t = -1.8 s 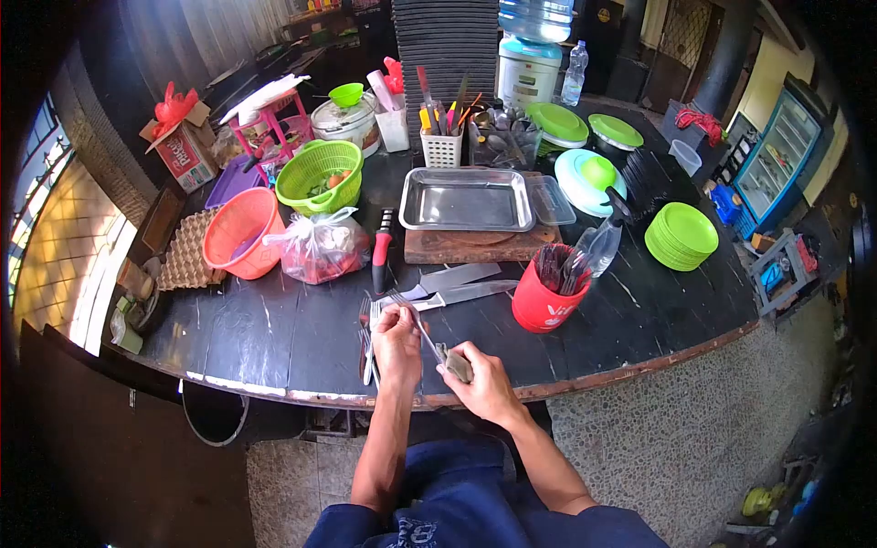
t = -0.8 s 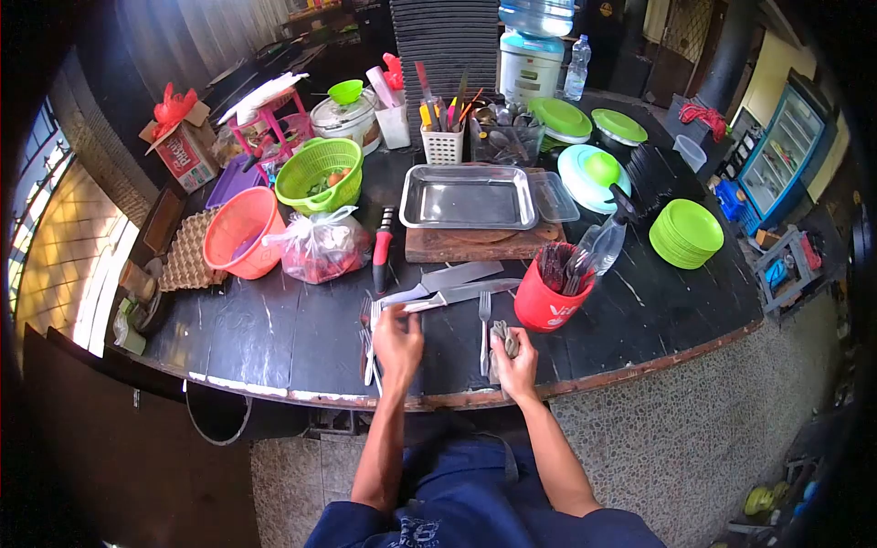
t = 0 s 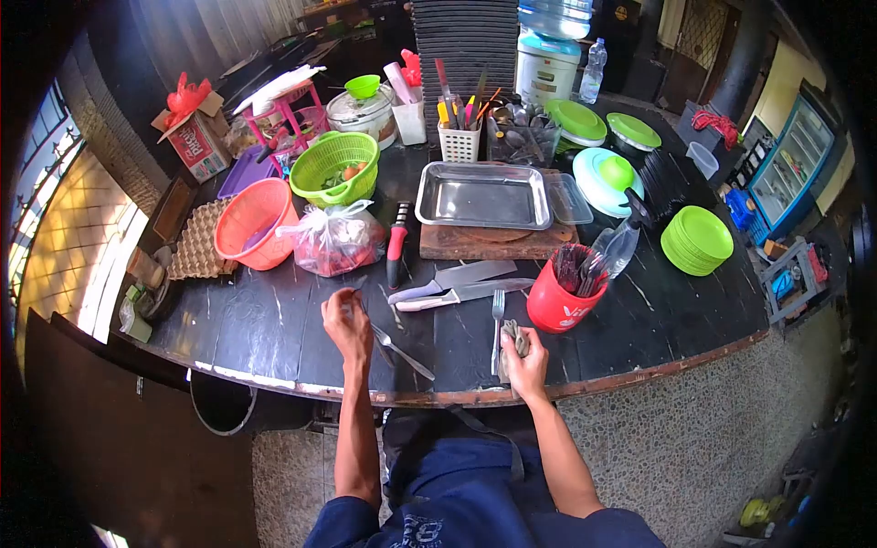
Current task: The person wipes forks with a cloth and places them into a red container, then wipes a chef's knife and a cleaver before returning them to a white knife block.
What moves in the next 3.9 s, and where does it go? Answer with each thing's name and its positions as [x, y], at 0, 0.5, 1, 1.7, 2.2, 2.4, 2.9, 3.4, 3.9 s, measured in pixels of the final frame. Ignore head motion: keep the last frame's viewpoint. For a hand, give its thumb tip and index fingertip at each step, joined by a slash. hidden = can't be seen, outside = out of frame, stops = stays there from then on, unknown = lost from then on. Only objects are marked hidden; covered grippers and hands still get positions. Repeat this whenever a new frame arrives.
grey wiping cloth: [514, 342] [501, 329] [512, 311] [506, 318] [510, 317] [507, 325] [506, 325] [482, 331] [470, 358]
metal fork: [352, 301] [475, 318] [493, 328] [479, 327] [486, 331] [479, 325] [465, 330] [462, 315] [425, 329]
left hand: [356, 294]/[352, 295] [462, 323]/[466, 291] [489, 338]/[499, 329] [476, 338]/[480, 324] [482, 336]/[481, 332] [475, 332]/[476, 336] [466, 327]/[466, 325] [460, 317]/[461, 308] [410, 293]/[412, 291]
right hand: [505, 336]/[512, 333] [500, 335]/[501, 312] [512, 316]/[512, 286] [496, 319]/[498, 296] [503, 311]/[508, 293] [497, 303]/[497, 295] [511, 304]/[511, 297] [470, 333]/[478, 312] [459, 359]/[465, 338]

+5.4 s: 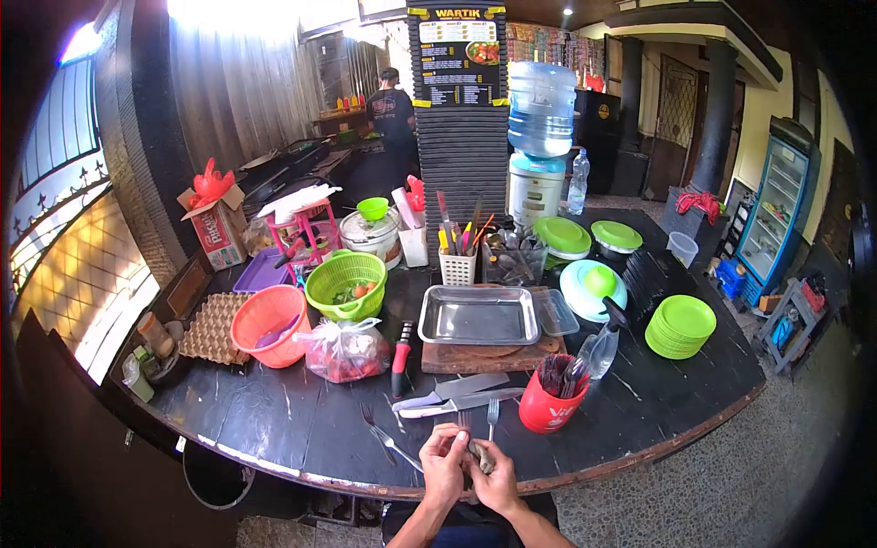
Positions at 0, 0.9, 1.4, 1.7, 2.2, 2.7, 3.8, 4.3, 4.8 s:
grey wiping cloth: [480, 455] [518, 421] [501, 446] [512, 443] [481, 464] [506, 429] [517, 430] [498, 456] [511, 430]
metal fork: [462, 441] [490, 441] [482, 443] [476, 449] [460, 437] [428, 397] [564, 347] hidden hidden
metal fork: [378, 436] [378, 436] [378, 436] [378, 436] [378, 436] [378, 436] [378, 436] [378, 436] [370, 415]
left hand: [466, 435]/[462, 435] [487, 444]/[486, 441] [481, 446]/[480, 445] [479, 446]/[478, 444] [458, 429]/[457, 429] [427, 388]/[423, 378] [564, 356]/[561, 345] [565, 387]/[570, 357] [397, 433]/[378, 415]
right hand: [467, 456]/[471, 444] [504, 414]/[514, 407] [490, 443]/[496, 437] [501, 440]/[508, 431] [471, 468]/[477, 450] [495, 430]/[505, 421] [505, 425]/[513, 418] stops

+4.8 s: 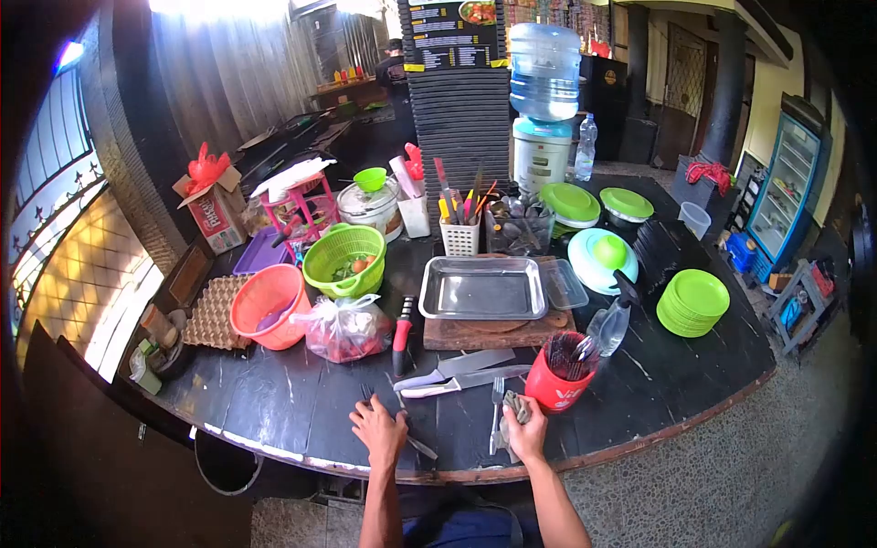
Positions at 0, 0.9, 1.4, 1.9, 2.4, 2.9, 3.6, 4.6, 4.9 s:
metal fork: [412, 441] [412, 441] [408, 433] [399, 440] [384, 434] [430, 430] [484, 428] [485, 421] [485, 417]
metal fork: [370, 397] [372, 417] [373, 407] [365, 408] [356, 400] stops
left hand: [398, 415]/[378, 397] [363, 398]/[352, 395] [398, 422]/[371, 406] [388, 422]/[359, 402] [380, 410]/[374, 401] [411, 390]/[446, 397] [480, 424]/[488, 432] [484, 424]/[486, 413] [486, 421]/[487, 414]
right hand: [506, 407]/[514, 400] [508, 408]/[516, 401] [509, 407]/[516, 400] [509, 408]/[517, 401] [510, 407]/[517, 400] [509, 406]/[518, 398] [488, 412]/[496, 400] [498, 404]/[505, 383] [500, 398]/[507, 386]

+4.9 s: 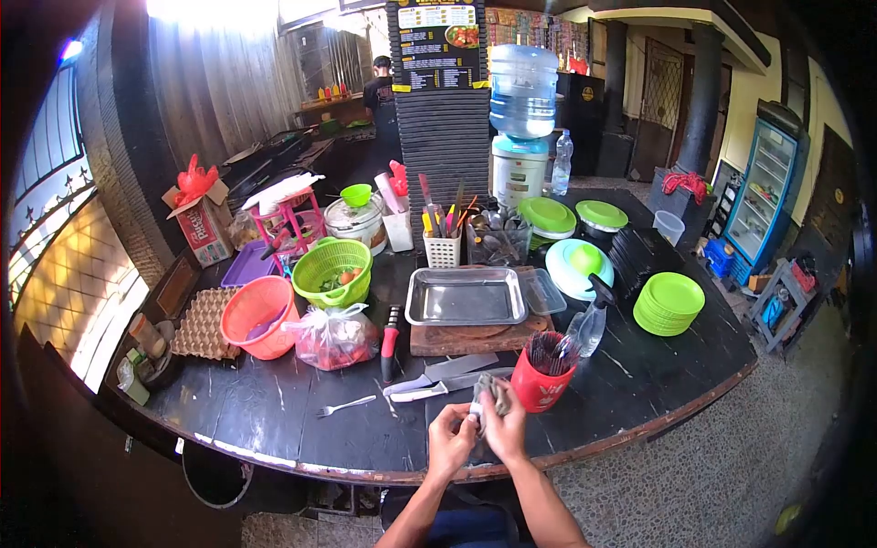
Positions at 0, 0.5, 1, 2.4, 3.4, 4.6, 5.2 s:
grey wiping cloth: [492, 397] [508, 402] [485, 410] [451, 430] [503, 414] [507, 415] [487, 394]
metal fork: [483, 411] [483, 411] [483, 411] [483, 411] [483, 411] [481, 402] [468, 391]
metal fork: [474, 410] [469, 409] [466, 417] [429, 412] [472, 343] hidden hidden
left hand: [475, 416]/[475, 409] [467, 415]/[467, 406] [469, 414]/[467, 419] [425, 407]/[425, 407] [462, 336]/[461, 336] [488, 392]/[478, 393] [468, 393]/[474, 386]
right hand: [487, 392]/[493, 382] [508, 385]/[507, 381] [472, 405]/[476, 397] [440, 433]/[441, 415] [497, 414]/[502, 405] [500, 414]/[505, 405] [477, 397]/[476, 380]

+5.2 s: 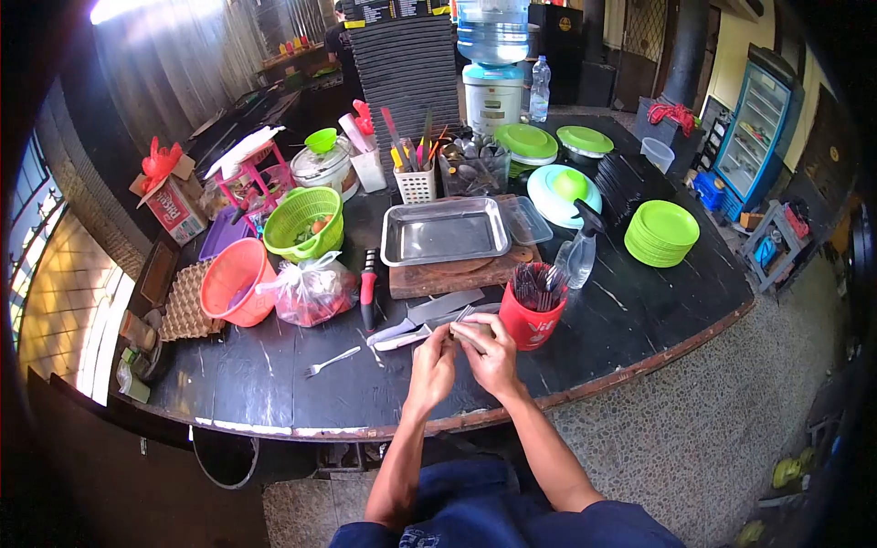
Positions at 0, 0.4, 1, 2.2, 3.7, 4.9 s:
grey wiping cloth: [470, 337] [473, 333] [475, 327] [436, 367] [435, 379] hidden
metal fork: [451, 334] [435, 337] [444, 347] [414, 353] [401, 358] [536, 283]
left hand: [450, 338]/[456, 329] [434, 346]/[438, 332] [443, 349]/[448, 358] [416, 347]/[415, 345] [387, 339]/[385, 338] [543, 294]/[544, 286]
right hand: [460, 341]/[456, 323] [458, 329]/[463, 312] [475, 312]/[482, 303] [426, 370]/[425, 352] [427, 385]/[427, 364] [466, 372]/[471, 362]

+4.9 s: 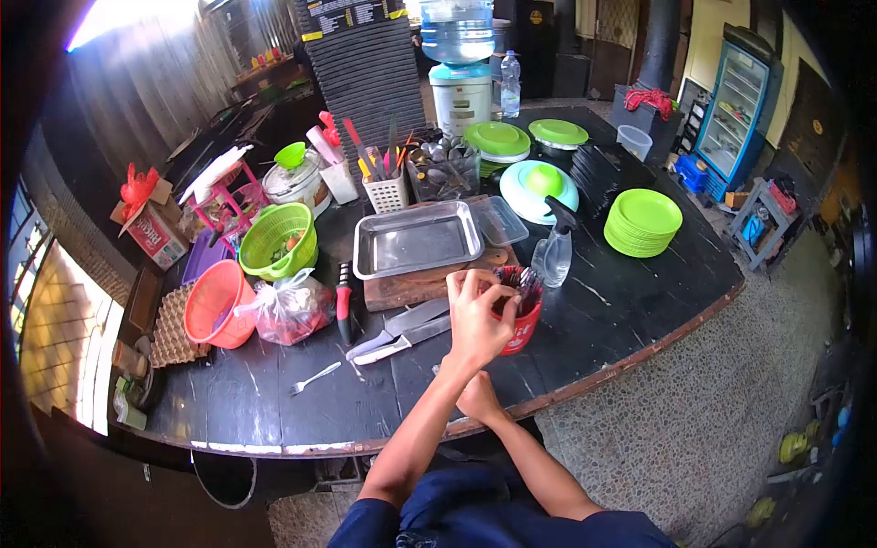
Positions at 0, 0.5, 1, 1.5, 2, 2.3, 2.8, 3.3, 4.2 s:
grey wiping cloth: hidden [450, 375] [450, 376] [452, 378] [424, 386] [434, 368] [432, 378] [453, 352] [442, 381]
metal fork: [315, 378] [315, 378] [308, 376] [273, 378] [414, 382] [421, 370] [425, 358] [427, 366] [424, 375]
left hand: [513, 301]/[513, 293] [370, 352]/[366, 336] [298, 393]/[293, 386] [262, 373]/[255, 369] [421, 381]/[425, 364] [426, 383]/[428, 372] [423, 388]/[429, 379] [429, 388]/[437, 379] [418, 384]/[426, 390]
right hand: [445, 382]/[449, 371] [440, 378]/[444, 368] [440, 378]/[443, 368] [443, 372]/[447, 363] [416, 386]/[413, 368] [426, 367]/[430, 352] [431, 376]/[428, 359] [439, 351]/[439, 333] [441, 345]/[434, 347]

